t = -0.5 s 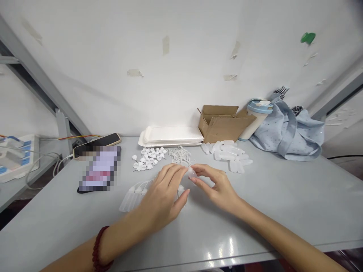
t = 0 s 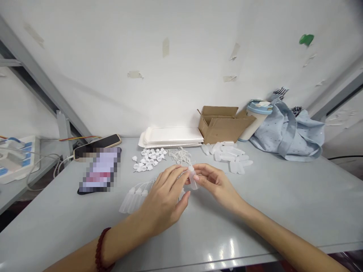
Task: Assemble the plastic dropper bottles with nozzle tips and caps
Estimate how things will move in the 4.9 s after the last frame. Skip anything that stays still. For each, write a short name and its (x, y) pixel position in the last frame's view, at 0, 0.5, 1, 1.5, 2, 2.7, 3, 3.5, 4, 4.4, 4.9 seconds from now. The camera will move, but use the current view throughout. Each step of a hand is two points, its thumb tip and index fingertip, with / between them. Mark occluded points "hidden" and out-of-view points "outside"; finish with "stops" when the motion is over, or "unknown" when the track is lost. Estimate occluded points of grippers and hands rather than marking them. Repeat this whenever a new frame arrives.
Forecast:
translucent dropper bottle: (193, 181) (189, 185) (188, 188) (194, 193) (191, 198) stops
translucent dropper bottle: hidden hidden hidden hidden hidden hidden hidden hidden (208, 154) (201, 171) (193, 186)
white nozzle tip with thin tube: (191, 169) (188, 172) (189, 174) (193, 181) (190, 187) stops
white nozzle tip with thin tube: hidden hidden hidden hidden hidden hidden hidden (189, 155) (176, 151) (178, 171) (186, 181)
left hand: (185, 191)/(193, 174) (186, 190)/(194, 174) (188, 192)/(192, 178) (195, 198)/(195, 183) (190, 204)/(190, 192) (193, 210)/(192, 190) (187, 173)/(187, 171) (190, 158)/(189, 163) (179, 149)/(177, 156) (176, 172)/(177, 175) (183, 181)/(187, 182)
right hand: (193, 176)/(188, 171) (193, 179)/(182, 174) (188, 184)/(181, 176) (190, 186)/(190, 191) (191, 191)/(189, 194) (200, 181)/(193, 180) (215, 155)/(210, 153) (205, 156)/(202, 152) (214, 156)/(204, 153) (197, 174)/(198, 171) (188, 193)/(188, 184)

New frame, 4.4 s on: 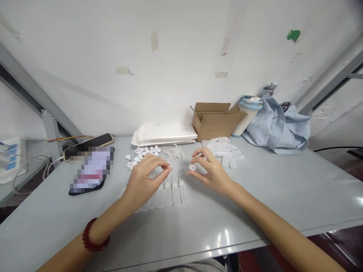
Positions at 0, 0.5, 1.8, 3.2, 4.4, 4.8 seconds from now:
translucent dropper bottle: (193, 167) (185, 181) (188, 180) (191, 191) stops
white nozzle tip with thin tube: (171, 168) (179, 177) (186, 169) (189, 180) stops
left hand: (169, 168)/(169, 171) (175, 177)/(180, 178) (182, 184)/(187, 172) (190, 198)/(191, 185) (179, 175)/(178, 167) (180, 158)/(181, 156)
right hand: (189, 170)/(190, 167) (180, 189)/(181, 180) (183, 175)/(186, 173) (189, 184)/(189, 187) (205, 157)/(203, 157) (213, 148)/(208, 144)

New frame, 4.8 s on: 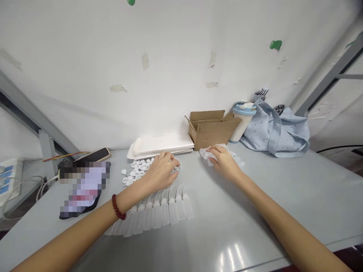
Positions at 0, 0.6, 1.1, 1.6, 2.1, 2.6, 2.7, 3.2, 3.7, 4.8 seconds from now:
translucent dropper bottle: hidden (219, 160) (217, 160) (198, 164) (191, 171) (190, 173) (191, 172) (194, 166) (194, 174) (191, 178)
white nozzle tip with thin tube: hidden hidden hidden (185, 158) (185, 167) (187, 170) (187, 171) (192, 163) (191, 165) (191, 166)
left hand: (176, 171)/(178, 168) (179, 164)/(177, 166) (179, 155)/(180, 160) (186, 160)/(186, 162) (184, 166)/(187, 169) (186, 172)/(191, 174) (186, 172)/(192, 172) (194, 189)/(202, 176) (189, 183)/(199, 172) (190, 181)/(198, 169)
right hand: (211, 157)/(206, 153) (220, 163)/(215, 157) (219, 163)/(212, 161) (198, 169)/(193, 162) (191, 177)/(187, 167) (191, 180)/(185, 171) (191, 179)/(185, 170) (192, 172)/(192, 165) (191, 173)/(187, 169) (194, 175)/(186, 168)

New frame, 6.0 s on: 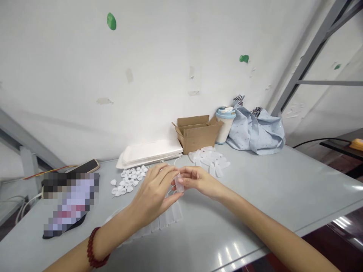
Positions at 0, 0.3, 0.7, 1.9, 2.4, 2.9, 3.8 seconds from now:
translucent dropper bottle: (179, 184) (184, 201) (184, 208) stops
white nozzle tip with thin tube: (178, 172) (182, 189) hidden (181, 197) stops
white nozzle tip with thin tube: hidden hidden hidden hidden (160, 163) (157, 156) (166, 165)
left hand: (180, 190)/(183, 175) (185, 209)/(187, 193) (184, 217)/(187, 202) (164, 171)/(167, 170) (160, 164)/(162, 165) (158, 156)/(157, 155) (167, 165)/(167, 168)
right hand: (177, 180)/(171, 178) (185, 164)/(183, 171) (185, 163)/(186, 173) (198, 160)/(191, 157) (201, 161)/(193, 155) (203, 159)/(194, 158) (191, 163)/(185, 159)

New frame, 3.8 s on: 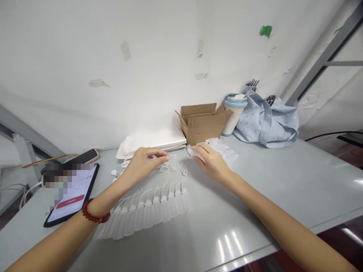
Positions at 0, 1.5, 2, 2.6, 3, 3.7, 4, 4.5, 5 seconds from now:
translucent dropper bottle: (192, 151) (189, 155) (193, 151) (178, 172) (176, 174) (177, 177) (178, 178) (180, 180) (186, 180)
white nozzle tip with thin tube: (169, 156) (180, 166) (179, 162) (174, 168) (172, 170) (173, 172) (174, 171) (175, 168) (185, 169)
left hand: (170, 156)/(170, 159) (177, 170)/(180, 169) (175, 161)/(177, 166) (170, 179)/(174, 171) (167, 183)/(172, 177) (170, 189)/(175, 176) (170, 190)/(177, 177) (180, 193)/(177, 170) (187, 182)/(189, 167)
right hand: (196, 155)/(189, 150) (194, 158)/(185, 154) (196, 155)/(189, 148) (180, 176)/(176, 168) (177, 180)/(174, 170) (177, 181)/(174, 173) (177, 178)/(175, 171) (181, 175)/(172, 171) (182, 175)/(176, 170)

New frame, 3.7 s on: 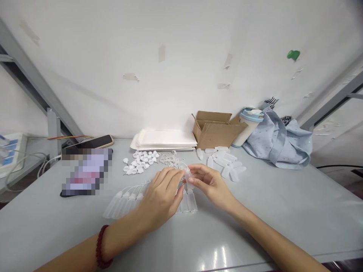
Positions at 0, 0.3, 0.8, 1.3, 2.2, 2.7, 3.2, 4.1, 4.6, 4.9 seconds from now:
translucent dropper bottle: (188, 175) (189, 176) (191, 179) (196, 179) (197, 200) (198, 203) (197, 198) (199, 201) stops
white nozzle tip with thin tube: (186, 170) (187, 169) (189, 167) (197, 169) hidden hidden hidden (196, 189) stops
white nozzle tip with thin tube: hidden hidden hidden hidden hidden hidden hidden (186, 161) (195, 159) (196, 162)
left hand: (180, 185)/(187, 174) (180, 186)/(188, 175) (189, 191)/(192, 169) (197, 182)/(203, 169) (202, 203)/(199, 199) (200, 207)/(197, 199) (207, 202)/(202, 188) (186, 160)/(185, 163) (199, 157)/(196, 162) (200, 159)/(198, 164)
right hand: (189, 179)/(186, 171) (189, 176)/(188, 170) (194, 174)/(186, 169) (196, 174)/(189, 169) (212, 153)/(204, 164) (211, 153)/(206, 164) (202, 160)/(199, 154) (197, 164)/(193, 162) (198, 161)/(192, 163) (200, 160)/(196, 165)

